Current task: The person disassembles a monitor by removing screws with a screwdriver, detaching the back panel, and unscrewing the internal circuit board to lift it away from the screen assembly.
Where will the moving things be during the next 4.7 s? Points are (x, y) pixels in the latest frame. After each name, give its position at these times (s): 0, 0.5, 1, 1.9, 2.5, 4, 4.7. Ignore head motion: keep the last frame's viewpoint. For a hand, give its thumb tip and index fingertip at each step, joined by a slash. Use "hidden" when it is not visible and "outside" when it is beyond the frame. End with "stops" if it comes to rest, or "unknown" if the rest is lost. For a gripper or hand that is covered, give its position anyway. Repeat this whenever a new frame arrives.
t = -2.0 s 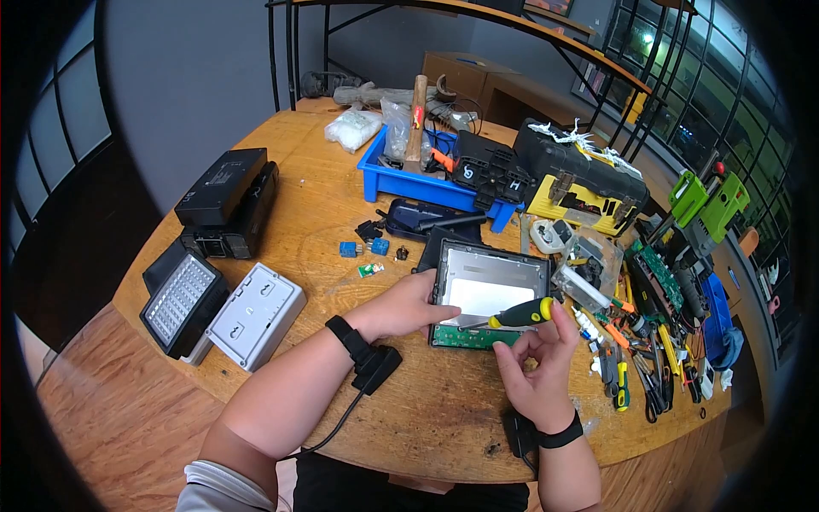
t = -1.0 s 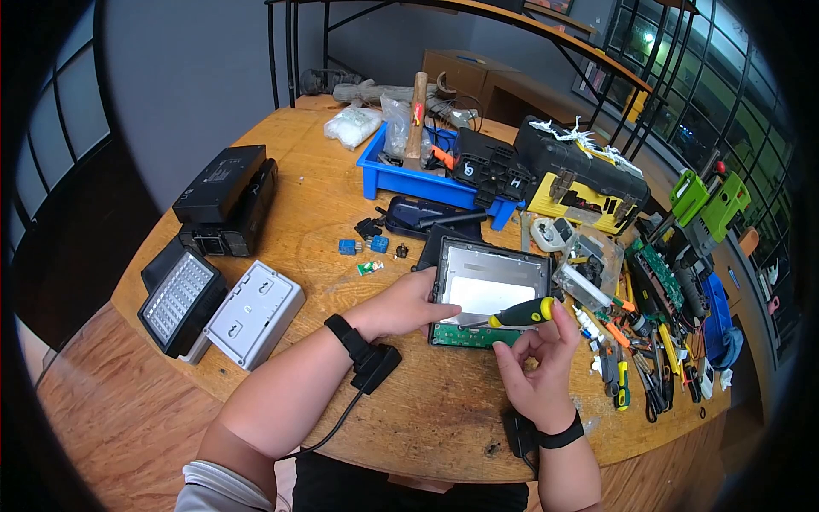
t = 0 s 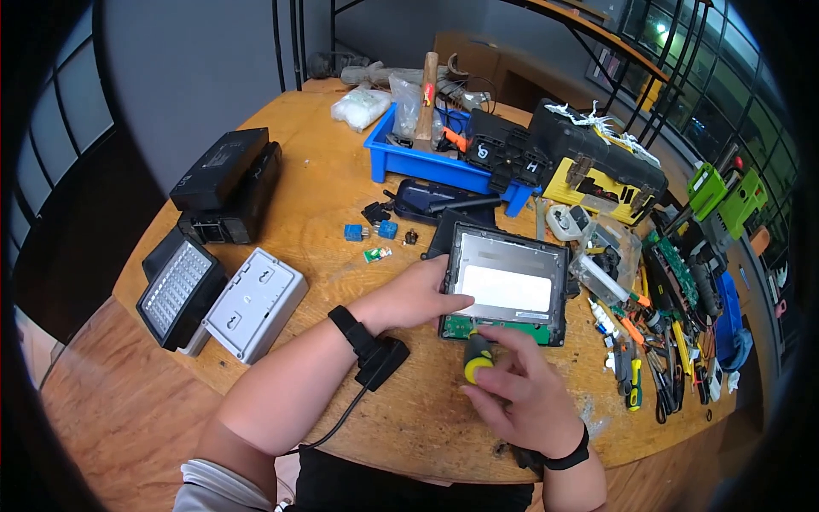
dark green and yellow screwdriver: (477, 352) (497, 339) stops
right hand: (474, 391)/(461, 374) (481, 374)/(493, 347) (486, 371)/(508, 335) stops

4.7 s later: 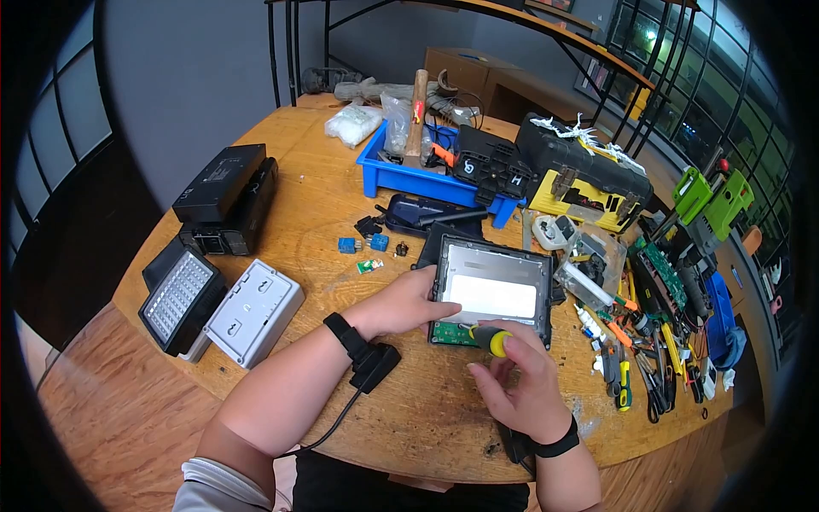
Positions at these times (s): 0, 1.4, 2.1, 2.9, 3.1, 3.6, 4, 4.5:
right hand: (473, 371)/(492, 336) (465, 377)/(471, 354) stops

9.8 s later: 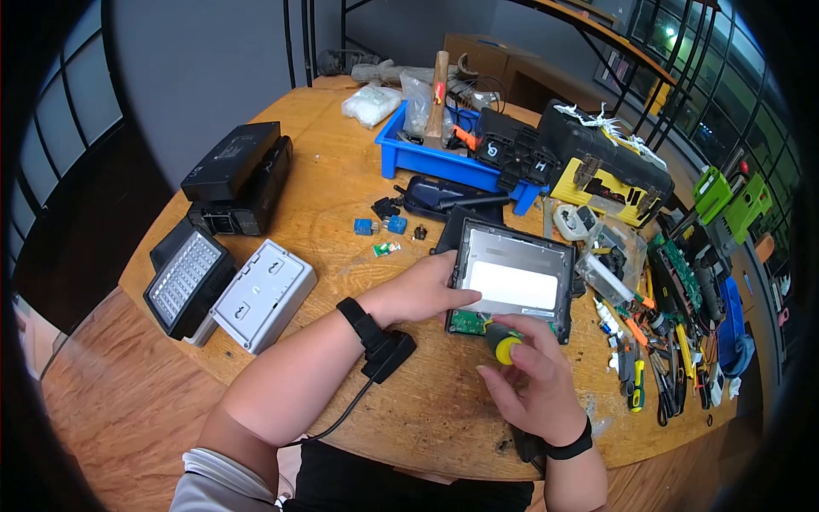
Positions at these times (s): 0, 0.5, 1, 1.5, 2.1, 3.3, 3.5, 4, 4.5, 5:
dark green and yellow screwdriver: (499, 337) (496, 340) (468, 357) (530, 322) (542, 324) stops
right hand: (483, 370)/(494, 347) (483, 373)/(485, 353) (477, 396)/(440, 389) (514, 348)/(550, 320) (539, 336)/(582, 323) stops

